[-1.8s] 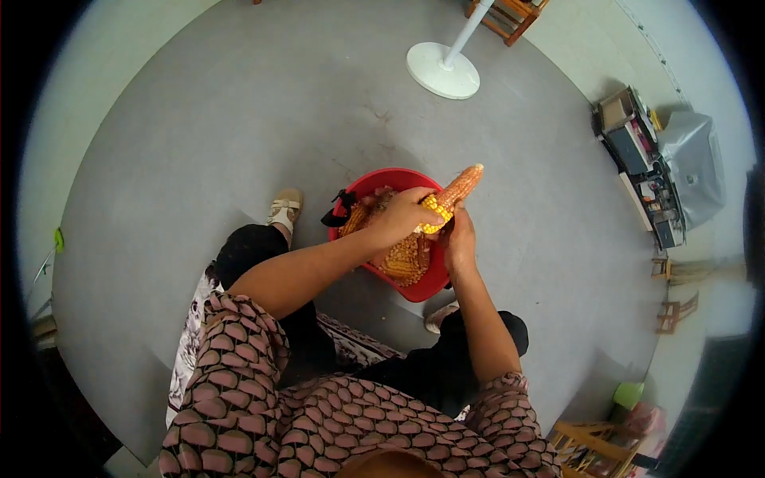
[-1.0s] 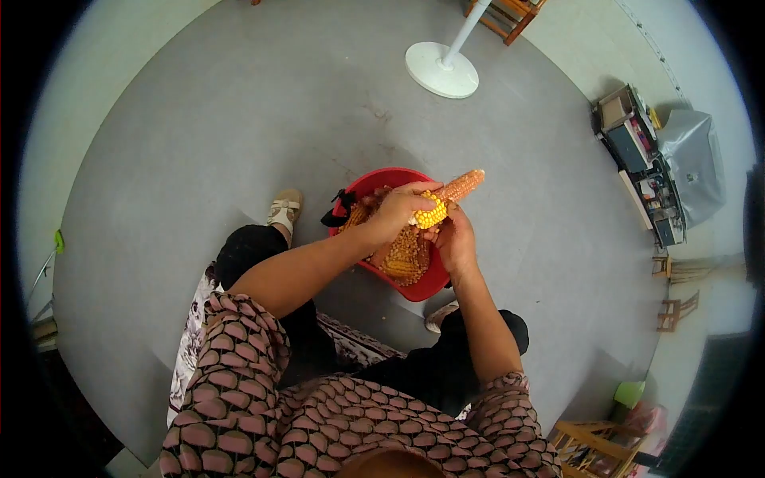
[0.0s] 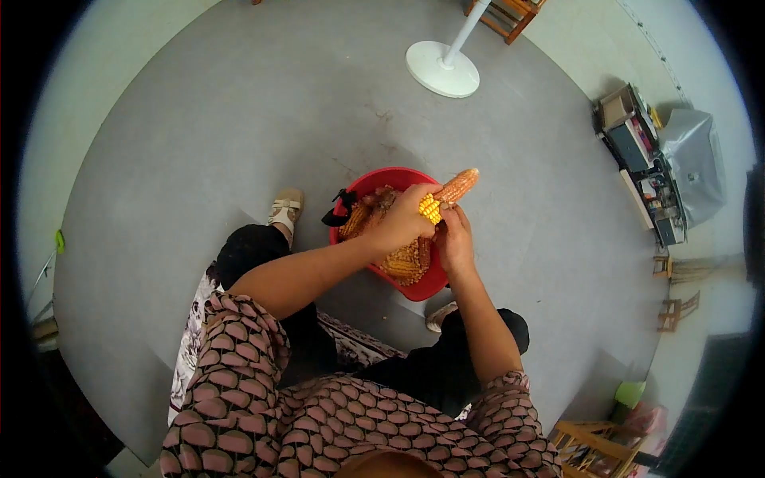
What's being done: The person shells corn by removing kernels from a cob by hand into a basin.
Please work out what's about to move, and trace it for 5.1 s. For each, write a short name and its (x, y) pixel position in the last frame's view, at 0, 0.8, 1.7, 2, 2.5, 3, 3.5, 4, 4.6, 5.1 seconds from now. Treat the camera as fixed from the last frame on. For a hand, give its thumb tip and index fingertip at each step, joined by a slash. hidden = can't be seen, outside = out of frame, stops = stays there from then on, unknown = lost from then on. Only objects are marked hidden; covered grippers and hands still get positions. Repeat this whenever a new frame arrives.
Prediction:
partly shelled corn cob: (447, 196) (451, 201) (439, 197) (443, 204) (443, 217) (426, 226) (461, 230) (482, 264) (484, 257) (482, 251)
left hand: (432, 230)/(440, 190) (430, 229)/(443, 196) (428, 221)/(431, 192) (426, 225)/(431, 199) (425, 241)/(429, 214) (405, 234)/(423, 228) (440, 231)/(447, 231) (476, 281)/(473, 274) (492, 283)/(484, 276) (487, 282)/(482, 272)
right hand: (445, 205)/(438, 194) (455, 200)/(435, 196) (455, 205)/(437, 199) (445, 206)/(432, 201) (443, 216)/(427, 217) (434, 230)/(417, 231) (444, 268)/(461, 231) (471, 308)/(482, 273) (471, 295)/(491, 269) (465, 287)/(480, 261)

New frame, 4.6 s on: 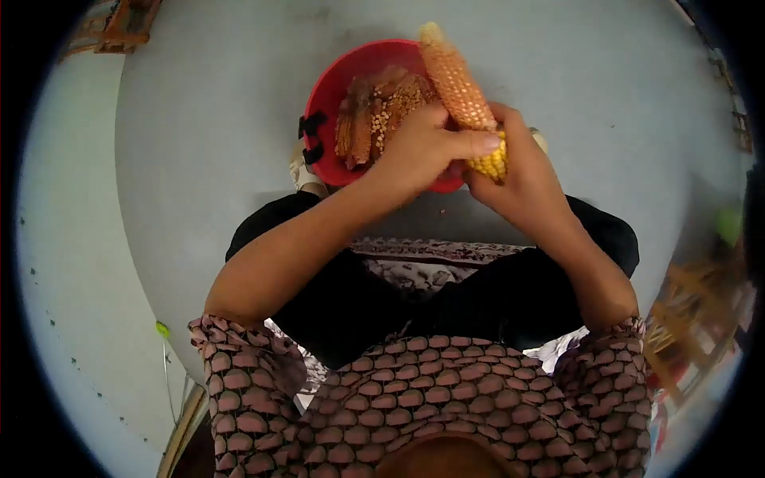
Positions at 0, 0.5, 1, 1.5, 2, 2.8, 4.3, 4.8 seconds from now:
partly shelled corn cob: (464, 102) (446, 97) (414, 83) (357, 78) (234, 102) (188, 123) (310, 59) (351, 29)
left hand: (493, 140)/(483, 129) (474, 145)/(469, 127) (414, 104)/(413, 105) (360, 76)/(370, 83) (218, 92)/(240, 80) (169, 114)/(195, 106) (322, 61)/(330, 56) (327, 52)/(333, 42)
right hand: (474, 170)/(486, 114) (449, 166)/(456, 112) (420, 157)/(415, 102) (407, 197)/(407, 172) (431, 219)/(438, 215) (334, 179)/(339, 174) (298, 81)/(314, 61) (348, 75)/(361, 40)

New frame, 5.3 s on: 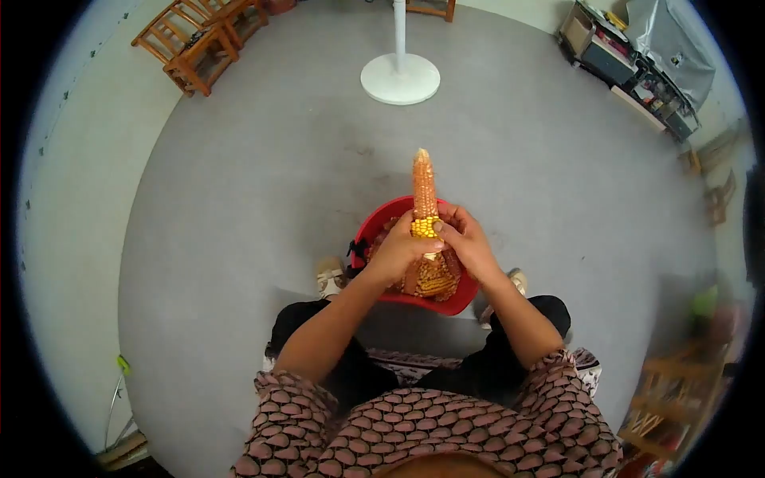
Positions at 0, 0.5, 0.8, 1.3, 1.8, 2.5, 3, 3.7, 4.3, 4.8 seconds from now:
partly shelled corn cob: (424, 203) (432, 211) (430, 212) (436, 216) (438, 221) stops
left hand: (439, 241)/(436, 213) (445, 250)/(441, 221) (441, 253)/(437, 225) (448, 255)/(443, 227) (442, 255)/(449, 229) (440, 253)/(446, 229) (443, 256)/(446, 230) (444, 254)/(444, 230) (444, 257)/(441, 229) (447, 261)/(446, 235)
right hand: (440, 222)/(432, 210) (448, 220)/(436, 209) (442, 218)/(430, 220) (452, 224)/(438, 222) (452, 223)/(438, 219) (452, 230)/(441, 220) (454, 232)/(440, 227) (447, 230)/(439, 221) stops

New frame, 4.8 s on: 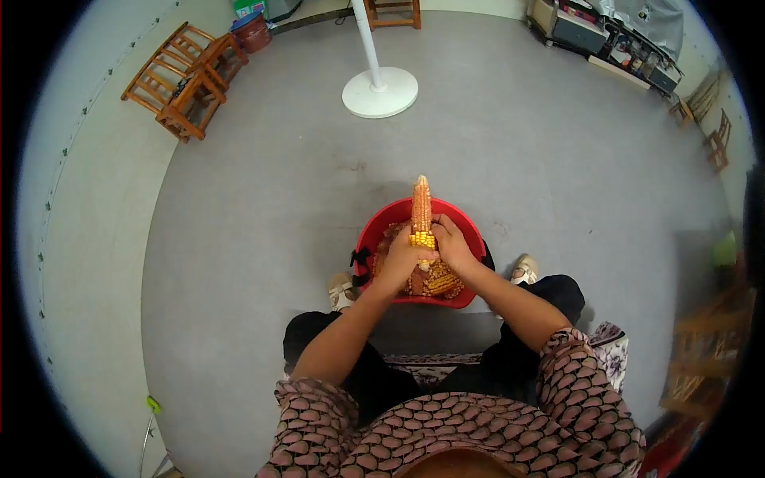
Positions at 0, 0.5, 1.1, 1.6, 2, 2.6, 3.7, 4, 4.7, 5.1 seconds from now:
left hand: (434, 253)/(431, 229) (432, 255)/(425, 227) (431, 257)/(422, 228) (432, 254)/(417, 227) (435, 255)/(421, 227) (431, 252)/(416, 226) stops

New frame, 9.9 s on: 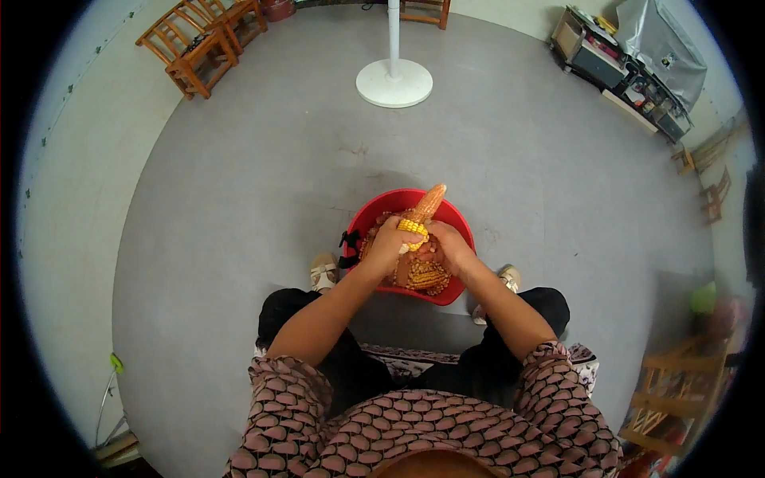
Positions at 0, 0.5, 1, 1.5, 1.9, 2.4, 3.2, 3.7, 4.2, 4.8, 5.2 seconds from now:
partly shelled corn cob: (421, 217) (423, 223) (419, 221) (421, 212) (421, 219) (417, 222) (419, 226) stops
left hand: (418, 235)/(416, 221) (424, 241)/(420, 228) (411, 228)/(419, 225) (424, 244)/(419, 220) (426, 250)/(426, 232) (423, 248)/(426, 232) (425, 251)/(425, 232) (423, 256)/(420, 239) (423, 254)/(421, 235) (416, 251)/(422, 241) (417, 254)/(421, 232)
right hand: (427, 220)/(415, 226) (432, 219)/(419, 230) (429, 222)/(418, 227) (423, 224)/(419, 224) (426, 216)/(418, 222) (426, 223)/(415, 223) (423, 220)/(413, 227) (417, 234)/(407, 230) (425, 226)/(410, 227) stops

